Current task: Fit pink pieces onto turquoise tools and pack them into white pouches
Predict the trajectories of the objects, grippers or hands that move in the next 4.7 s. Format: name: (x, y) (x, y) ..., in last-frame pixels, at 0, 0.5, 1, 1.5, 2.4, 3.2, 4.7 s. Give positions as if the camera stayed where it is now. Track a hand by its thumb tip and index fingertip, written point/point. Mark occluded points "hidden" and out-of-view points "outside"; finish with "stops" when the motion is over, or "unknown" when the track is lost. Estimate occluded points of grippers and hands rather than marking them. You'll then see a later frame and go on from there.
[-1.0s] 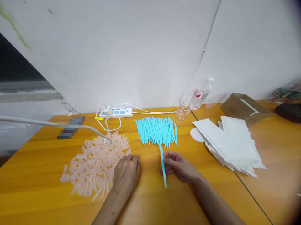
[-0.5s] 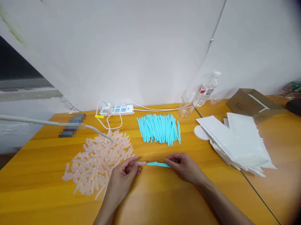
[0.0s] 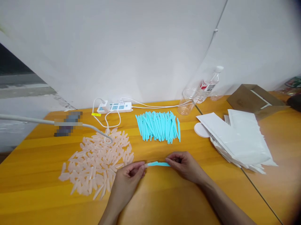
turquoise tool: (161, 164) (171, 164) (175, 154) (173, 151) stops
turquoise tool: hidden hidden (172, 128) (170, 140) (162, 164) (163, 165) (165, 164)
translucent pink cap: (147, 165) (160, 165) (163, 157) (160, 154) stops
translucent pink cap: hidden hidden hidden hidden (144, 163) (144, 165) (155, 164)
left hand: (145, 166)/(145, 164) (155, 169)/(157, 166) (158, 159)/(160, 158) (133, 160)/(134, 160) (141, 160)/(142, 161) (142, 166)/(140, 168) (147, 172)/(144, 168)
right hand: (166, 160)/(165, 165) (170, 157)/(173, 162) (172, 127)/(174, 130) (172, 145)/(170, 144) (166, 167)/(160, 164) (168, 169)/(161, 164) (170, 167)/(165, 163)

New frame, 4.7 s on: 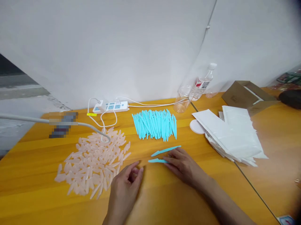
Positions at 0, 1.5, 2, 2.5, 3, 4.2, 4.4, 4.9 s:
turquoise tool: (161, 161) (166, 152) stops
turquoise tool: hidden (164, 154) (161, 162) (162, 163) (161, 163) (166, 156) stops
translucent pink cap: hidden hidden (137, 170) (141, 166) (145, 167) (157, 158) (156, 158) (154, 159)
left hand: (143, 169)/(141, 166) (140, 175)/(141, 178) (138, 169)/(138, 170) (137, 169)/(139, 168) (141, 171)/(142, 170) (155, 162)/(157, 161) (151, 163)/(153, 161) (127, 168)/(129, 166)
right hand: (166, 164)/(161, 160) (170, 155)/(170, 159) (167, 163)/(169, 168) (168, 162)/(169, 167) (168, 162)/(170, 168) (172, 155)/(172, 159) (173, 152)/(173, 154) (179, 128)/(180, 131)

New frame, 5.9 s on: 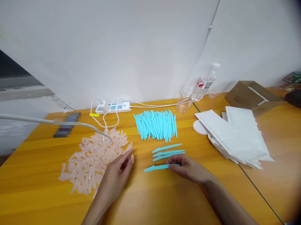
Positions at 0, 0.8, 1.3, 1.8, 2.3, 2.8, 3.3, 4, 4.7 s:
turquoise tool: (161, 167) (163, 166) (167, 168) (172, 160) (168, 161) stops
turquoise tool: hidden hidden hidden hidden (176, 125) (184, 123) (166, 153) (162, 159) (167, 164)
translucent pink cap: (132, 159) (139, 168) (155, 171) (159, 163) (157, 165) (157, 165) (157, 165) (157, 165) hidden
translucent pink cap: hidden hidden hidden hidden hidden hidden hidden (144, 160) (157, 168)
left hand: (134, 160)/(134, 152) (137, 171)/(139, 172) (152, 172)/(155, 177) (156, 170)/(156, 166) (138, 161)/(137, 160) (123, 159)/(124, 158) (134, 144)/(134, 147) (141, 161)/(139, 159) (155, 173)/(156, 167)
right hand: (168, 167)/(167, 170) (169, 167)/(168, 169) (169, 166)/(170, 172) (176, 161)/(174, 160) (177, 127)/(179, 127) (183, 127)/(185, 129) (170, 156)/(166, 152) (167, 162)/(162, 158) (174, 165)/(172, 167)

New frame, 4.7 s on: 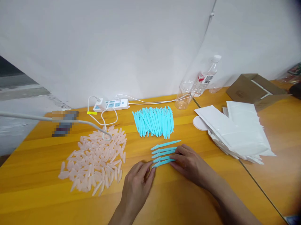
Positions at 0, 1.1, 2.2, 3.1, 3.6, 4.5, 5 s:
turquoise tool: hidden (176, 129) (162, 151) (161, 154) (165, 168) (169, 166) (169, 166)
translucent pink cap: hidden hidden (132, 160) (145, 157) (155, 172) stops
left hand: (153, 170)/(155, 164) (118, 158)/(118, 155) (128, 159)/(133, 158) (143, 160)/(147, 157) (155, 175)/(159, 169) (123, 178)/(124, 175) (126, 174)/(130, 166)
right hand: (173, 162)/(171, 163) (175, 128)/(173, 129) (168, 153)/(162, 149) (168, 156)/(161, 152) (172, 167)/(168, 169) (177, 131)/(178, 134) (170, 126)/(171, 130)

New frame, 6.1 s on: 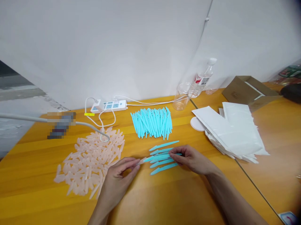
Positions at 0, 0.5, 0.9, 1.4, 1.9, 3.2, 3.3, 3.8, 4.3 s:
turquoise tool: (161, 157) (168, 176) (172, 173) (169, 173) stops
turquoise tool: hidden hidden hidden (167, 125) (166, 125) (160, 152) (159, 152) (158, 156) (171, 179)
translucent pink cap: (142, 161) (157, 179) (158, 175) (153, 176) stops
translucent pink cap: hidden hidden hidden hidden hidden (137, 154) (139, 155) (143, 158) (156, 182)
left hand: (140, 166)/(143, 163) (152, 183)/(157, 180) (154, 178)/(156, 181) (125, 174)/(124, 171) (118, 169)/(117, 166) (134, 158)/(136, 157) (136, 157)/(138, 157) (140, 159)/(141, 162) (154, 184)/(154, 188)
right hand: (170, 155)/(169, 162) (177, 170)/(179, 176) (174, 141)/(176, 146) (165, 126)/(167, 129) (166, 123)/(166, 125) (166, 153)/(163, 153) (166, 154)/(162, 152) (166, 156)/(161, 156) (176, 152)/(172, 151)

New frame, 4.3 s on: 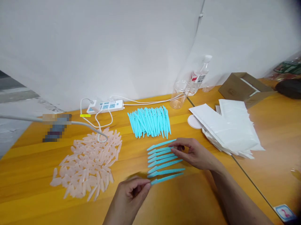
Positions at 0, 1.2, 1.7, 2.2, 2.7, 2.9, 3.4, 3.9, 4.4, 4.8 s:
turquoise tool: hidden (168, 121) (156, 143) (150, 155) (149, 158) (150, 157) (150, 158) (157, 169) (171, 187) (171, 184)
translucent pink cap: hidden hidden (127, 162) (131, 159) (132, 164) (133, 164) (130, 163) (141, 172) (154, 187) (155, 184)
left hand: (151, 184)/(152, 187) (113, 181)/(116, 177) (125, 164)/(127, 162) (128, 161)/(130, 158) (132, 163)/(134, 163) (131, 164)/(133, 162) (128, 163)/(129, 162) (139, 171)/(140, 170) (151, 194)/(155, 187) (153, 188)/(157, 182)
right hand: (173, 151)/(169, 151) (168, 125)/(170, 128) (170, 145)/(162, 142) (167, 157)/(158, 151) (167, 160)/(158, 154) (168, 160)/(159, 154) (169, 161)/(159, 155) (167, 176)/(158, 164) (177, 144)/(174, 142) (180, 140)/(177, 140)

